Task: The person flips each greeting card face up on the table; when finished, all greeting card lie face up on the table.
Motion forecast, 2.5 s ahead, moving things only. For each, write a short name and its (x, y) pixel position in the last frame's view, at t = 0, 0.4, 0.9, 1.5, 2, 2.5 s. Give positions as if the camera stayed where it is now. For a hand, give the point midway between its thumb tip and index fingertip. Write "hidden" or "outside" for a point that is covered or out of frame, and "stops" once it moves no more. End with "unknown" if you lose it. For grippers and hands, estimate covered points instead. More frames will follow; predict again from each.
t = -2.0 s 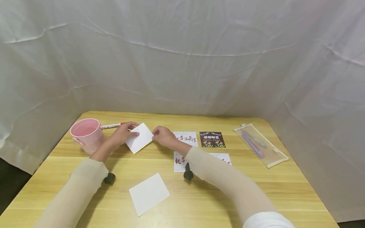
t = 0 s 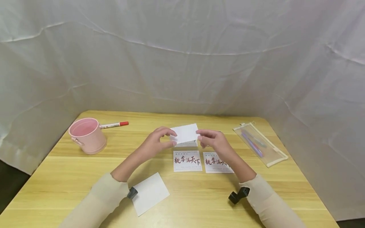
white greeting card with red calligraphy: (184, 134) (187, 138) (185, 138) (185, 147) (177, 144) (161, 137)
left hand: (177, 140) (178, 144) (174, 138) (173, 138) (164, 135) (151, 129)
right hand: (198, 136) (200, 132) (200, 131) (199, 135) (189, 133) (172, 129)

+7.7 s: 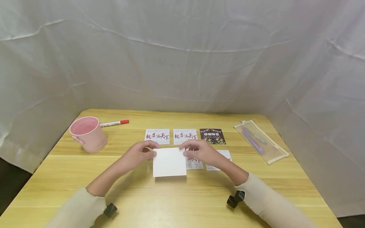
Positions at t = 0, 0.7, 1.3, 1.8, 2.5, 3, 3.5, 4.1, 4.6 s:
white happy birthday card: (169, 162) (180, 155) (186, 143) (186, 142) (181, 131) (179, 137) (173, 152) (162, 154) (153, 159)
left hand: (159, 151) (171, 143) (174, 143) (176, 144) (169, 135) (163, 127) (169, 136) (152, 143) (143, 149)
right hand: (182, 151) (195, 148) (201, 138) (201, 136) (196, 142) (196, 144) (192, 152) (177, 144) (166, 150)

